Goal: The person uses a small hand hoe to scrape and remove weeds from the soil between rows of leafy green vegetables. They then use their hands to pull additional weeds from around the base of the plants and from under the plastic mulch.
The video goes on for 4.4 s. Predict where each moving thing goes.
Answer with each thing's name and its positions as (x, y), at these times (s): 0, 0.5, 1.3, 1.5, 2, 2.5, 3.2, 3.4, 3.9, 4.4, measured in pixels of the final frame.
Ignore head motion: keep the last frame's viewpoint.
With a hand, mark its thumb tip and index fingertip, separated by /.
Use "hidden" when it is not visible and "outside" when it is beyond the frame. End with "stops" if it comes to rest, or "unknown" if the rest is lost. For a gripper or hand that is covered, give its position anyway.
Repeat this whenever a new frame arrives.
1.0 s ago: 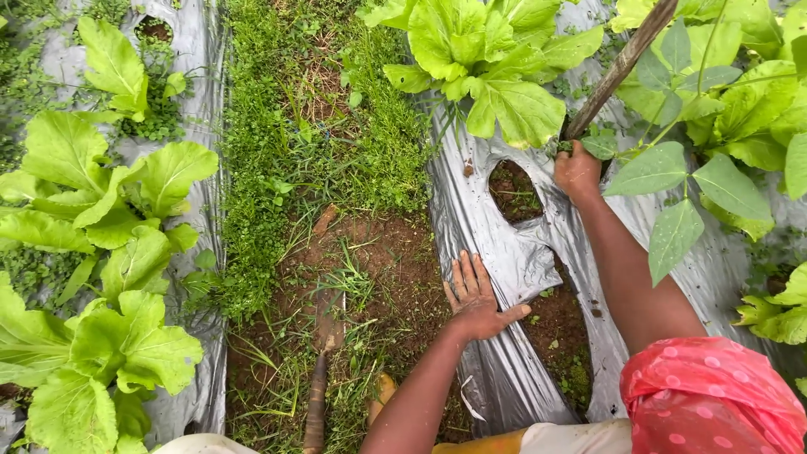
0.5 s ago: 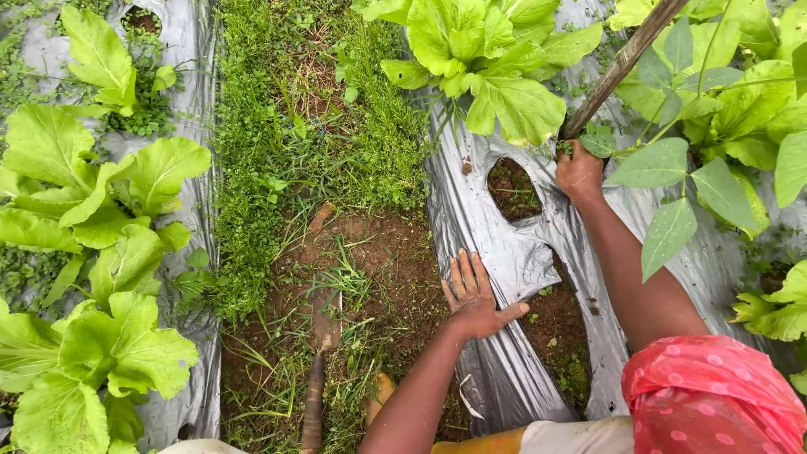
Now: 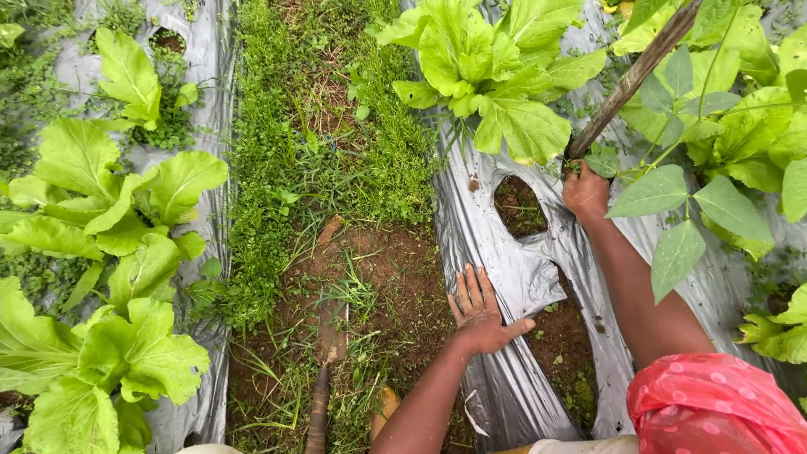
small bunch of green weeds: (570, 169) (569, 167) (574, 164) (573, 160) (567, 161) (561, 167) (558, 167) (553, 170) (487, 220) (418, 281)
left hand: (536, 320)/(480, 268) (535, 319)/(479, 268) (533, 320)/(478, 268) (532, 317)/(478, 267) (537, 319)/(480, 268) (536, 320)/(479, 268) (536, 318)/(480, 268) (536, 319)/(480, 268) (536, 321)/(479, 269) (531, 326)/(491, 308)
right hand: (570, 177)/(571, 169) (567, 176)/(567, 170) (572, 169)/(574, 166) (574, 165)/(577, 165) (567, 164)/(572, 160) (565, 167)/(564, 159) (566, 168)/(563, 161) (553, 177)/(548, 172) (502, 224)/(497, 210) (433, 293)/(414, 276)

